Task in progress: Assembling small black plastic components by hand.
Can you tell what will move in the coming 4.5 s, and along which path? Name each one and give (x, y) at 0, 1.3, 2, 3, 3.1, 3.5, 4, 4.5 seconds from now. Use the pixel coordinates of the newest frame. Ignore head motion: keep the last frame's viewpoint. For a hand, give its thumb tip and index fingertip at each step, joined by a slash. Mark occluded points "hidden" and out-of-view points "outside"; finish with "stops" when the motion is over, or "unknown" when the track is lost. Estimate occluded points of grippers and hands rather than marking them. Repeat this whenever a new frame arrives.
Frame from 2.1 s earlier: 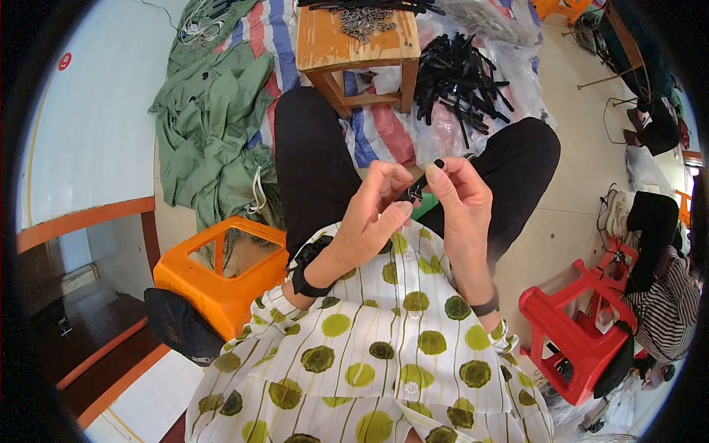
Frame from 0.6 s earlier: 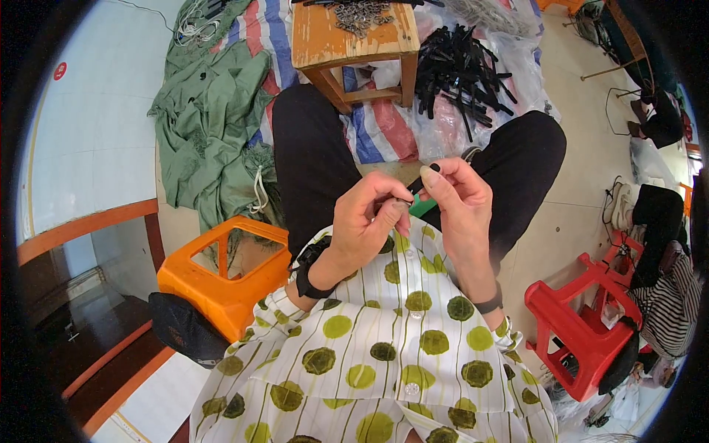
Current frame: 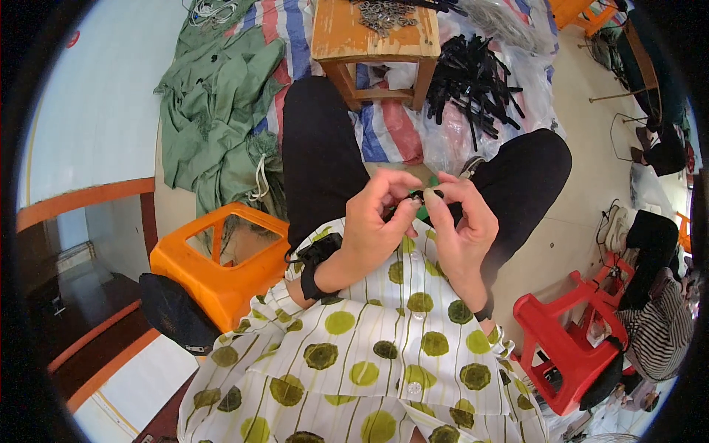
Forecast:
left hand: (413, 200)/(414, 189) (411, 205)/(402, 191) (404, 197)/(401, 190) (408, 213)/(419, 221) (407, 208)/(420, 216) (417, 210)/(422, 219) (420, 203)/(417, 214) (416, 202)/(419, 213)
right hand: (432, 194)/(438, 195) (437, 177)/(446, 162) (436, 178)/(421, 182) (542, 149)/(532, 149) (526, 147)/(511, 149) (439, 180)/(432, 182) (467, 163)/(461, 162) (438, 188)/(430, 187)

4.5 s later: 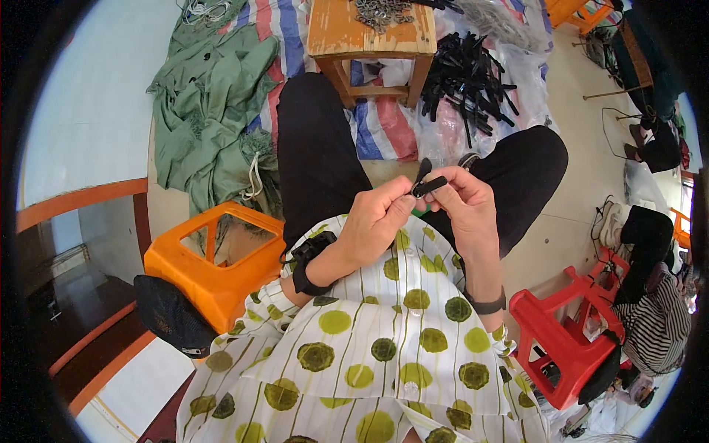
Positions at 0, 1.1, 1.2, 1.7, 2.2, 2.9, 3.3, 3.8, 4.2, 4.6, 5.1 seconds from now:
black strap with metal buckle: (421, 188) (422, 198) (422, 198) (418, 201) (405, 200) (419, 197) (419, 192) (421, 187) (412, 174) (425, 190) (427, 187)
left hand: (413, 197)/(416, 209) (415, 210)/(407, 212) (415, 208)/(406, 212) (402, 206)/(405, 224) (390, 198)/(401, 213) (407, 195)/(418, 230) (409, 194)/(415, 229) (405, 184)/(422, 218) (401, 181)/(409, 198) (419, 203)/(414, 204) (418, 202)/(414, 204)
right hand: (435, 183)/(426, 183) (438, 199)/(427, 193) (441, 196)/(427, 193) (435, 202)/(426, 200) (441, 188)/(434, 172) (430, 189)/(427, 194) (441, 186)/(428, 192) (439, 202)/(441, 187) (453, 184)/(452, 174) (447, 193)/(445, 184) (451, 195)/(447, 192)

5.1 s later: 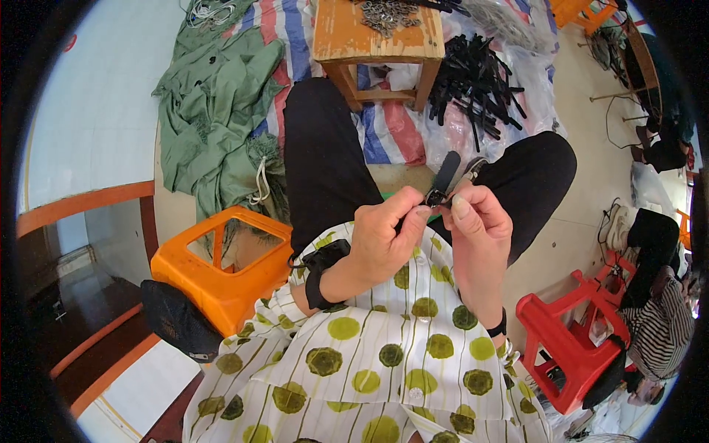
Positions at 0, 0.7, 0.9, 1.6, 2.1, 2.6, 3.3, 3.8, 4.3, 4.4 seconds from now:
black strap with metal buckle: (435, 196) (434, 200) (437, 201) (434, 208) (440, 208) (445, 202) (326, 153) (289, 140) hidden hidden
left hand: (426, 211)/(422, 213) (421, 205)/(430, 191) (434, 213)/(435, 196) (443, 225)/(422, 217) (434, 216)/(438, 214) (437, 211)/(445, 221) (441, 212)/(434, 209) (291, 140)/(293, 139) (311, 94)/(310, 86) (298, 68)/(300, 63)
right hand: (459, 206)/(456, 202) (443, 208)/(437, 210) (449, 204)/(441, 205) (459, 193)/(446, 194) (455, 183)/(456, 176) (470, 170)/(453, 183) (453, 169)/(443, 179) (447, 185)/(444, 191) (446, 193)/(441, 199) (446, 194)/(439, 198)

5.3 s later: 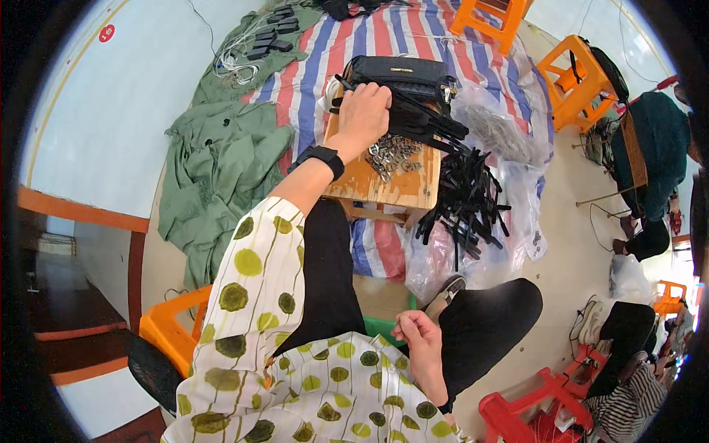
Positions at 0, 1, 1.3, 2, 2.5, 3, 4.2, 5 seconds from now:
black strap: hidden (396, 171) (393, 250) (394, 322) (396, 328) (390, 303) (403, 332) (399, 332)
small metal buckle: hidden hidden hidden (403, 335) (405, 330) (406, 325) (418, 327) (403, 331)
left hand: (384, 106)/(386, 103) (388, 177)/(385, 168) (399, 268)/(400, 275) (393, 330)/(397, 327) (390, 323)/(402, 321) (386, 318)/(403, 316) (394, 339)/(404, 328) (394, 340)/(401, 324)
right hand: (405, 319)/(399, 321) (401, 317)/(394, 318) (424, 314)/(416, 312) (414, 334)/(406, 331) (409, 336)/(406, 325) (412, 329)/(409, 325) (427, 322)/(420, 326) (412, 327)/(408, 333)

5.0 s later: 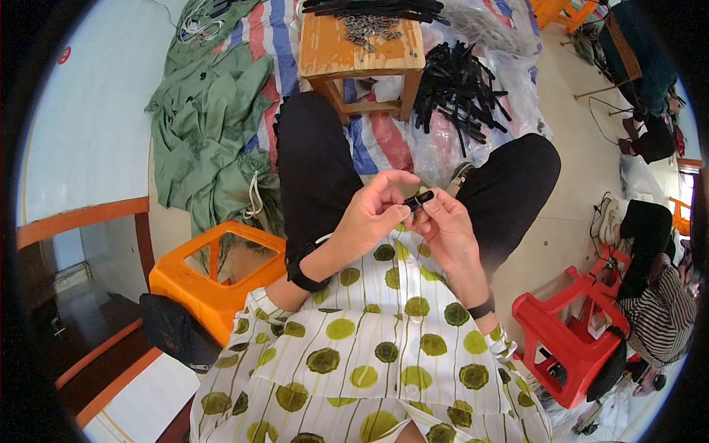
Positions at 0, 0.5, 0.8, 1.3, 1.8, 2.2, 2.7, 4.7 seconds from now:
black strap: (414, 202) (400, 205) (403, 209) (405, 213) (403, 213) (405, 214) (393, 215) (423, 205)
small metal buckle: (419, 200) (407, 203) (407, 207) (408, 213) (412, 212) (412, 214) (396, 200) hidden
left hand: (410, 209)/(415, 191) (410, 210)/(408, 195) (414, 216)/(407, 200) (409, 218)/(404, 209) (414, 218)/(410, 205) (413, 220)/(407, 208) (393, 196)/(395, 196) (415, 218)/(414, 214)
right hand: (428, 196)/(425, 205) (422, 202)/(413, 201) (427, 201)/(422, 212) (434, 197)/(433, 216) (428, 203)/(429, 232) (436, 201)/(435, 234) (477, 180)/(458, 201) (441, 185)/(427, 190)

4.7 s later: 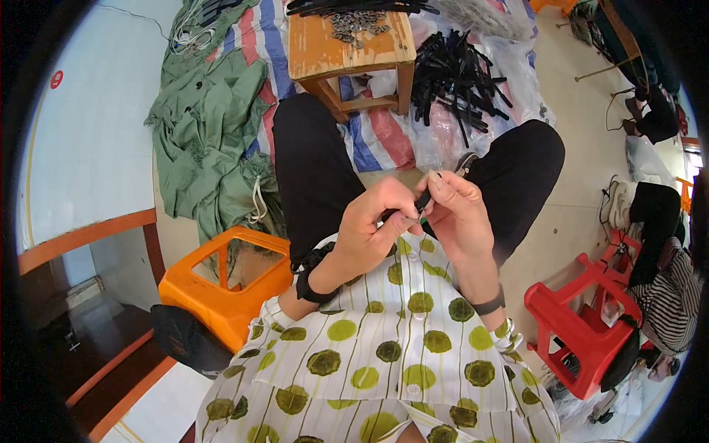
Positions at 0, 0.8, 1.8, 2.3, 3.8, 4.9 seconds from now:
right hand: (438, 180)/(424, 185) (430, 180)/(422, 188) (422, 195)/(420, 193) (420, 196)/(418, 194) (417, 201)/(417, 192) (425, 193)/(419, 187)

